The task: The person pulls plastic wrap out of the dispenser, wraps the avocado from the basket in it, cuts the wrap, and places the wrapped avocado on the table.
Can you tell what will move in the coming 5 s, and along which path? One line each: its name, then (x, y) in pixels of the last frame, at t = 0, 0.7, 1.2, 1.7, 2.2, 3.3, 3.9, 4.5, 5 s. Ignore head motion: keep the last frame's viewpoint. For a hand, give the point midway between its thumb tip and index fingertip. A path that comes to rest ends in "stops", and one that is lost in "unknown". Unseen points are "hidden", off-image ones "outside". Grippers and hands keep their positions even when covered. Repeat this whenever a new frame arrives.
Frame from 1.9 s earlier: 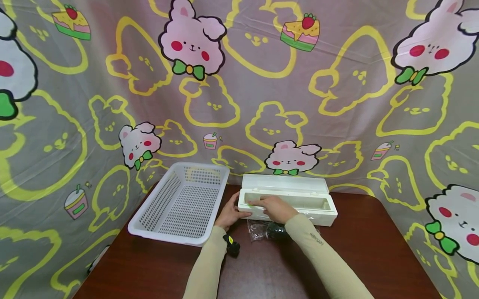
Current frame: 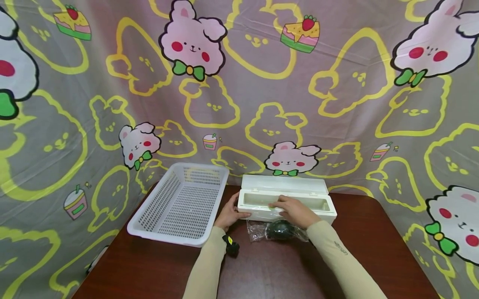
green slide cutter: (271, 206) (274, 207) (277, 207) (281, 208) (282, 208) hidden hidden hidden hidden
right hand: (273, 210) (276, 211) (279, 211) (282, 211) (284, 211) (288, 212) (293, 212) (301, 214) (304, 214)

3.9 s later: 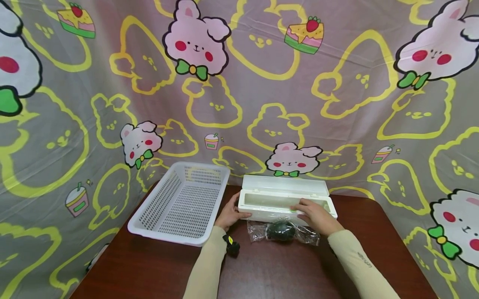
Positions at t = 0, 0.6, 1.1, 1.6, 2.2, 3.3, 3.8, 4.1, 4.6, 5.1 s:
right hand: (293, 213) (301, 215) (305, 215) (307, 216) (313, 216) (322, 217) (323, 217) stops

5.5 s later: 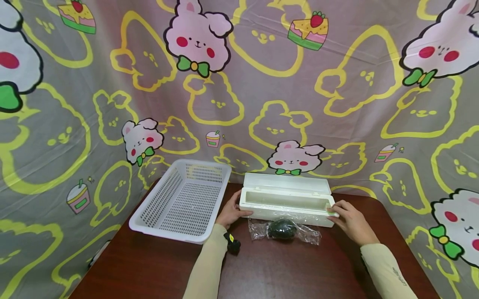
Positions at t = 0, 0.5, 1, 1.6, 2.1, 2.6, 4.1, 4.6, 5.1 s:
left hand: (248, 201) (248, 201) (247, 201) (247, 201) (247, 202) (244, 206) (253, 215) stops
right hand: (329, 217) (331, 217) (332, 216) (333, 216) (333, 214) (339, 213) (320, 219) stops

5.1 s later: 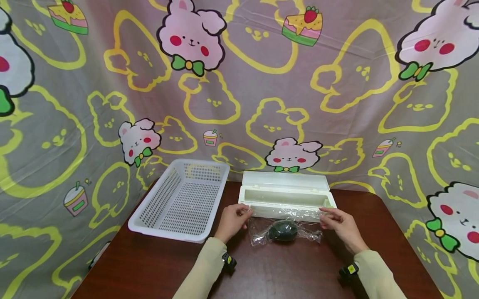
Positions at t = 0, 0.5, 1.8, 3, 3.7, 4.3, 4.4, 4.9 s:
dark green avocado: (283, 232) (283, 232) (284, 237) (284, 243) (283, 243) (282, 241) stops
sheet of clear plastic wrap: (286, 225) (286, 225) (287, 236) (285, 243) (283, 243) (282, 240) stops
left hand: (253, 213) (253, 212) (254, 229) (258, 244) (281, 241) (280, 238) stops
right hand: (320, 214) (322, 220) (326, 229) (308, 230) (284, 236) stops

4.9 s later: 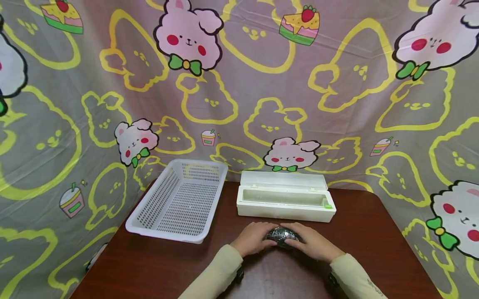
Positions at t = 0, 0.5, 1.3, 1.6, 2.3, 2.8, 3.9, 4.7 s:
sheet of clear plastic wrap: (281, 236) (282, 236) (284, 234) (285, 233) (284, 230) (283, 229) (282, 246) (281, 247)
left hand: (278, 236) (275, 237) (277, 237) (276, 237) (278, 238) (279, 241) (275, 239) (273, 244)
right hand: (282, 233) (283, 234) (283, 228) (283, 227) (285, 228) (286, 229) (291, 240) (281, 244)

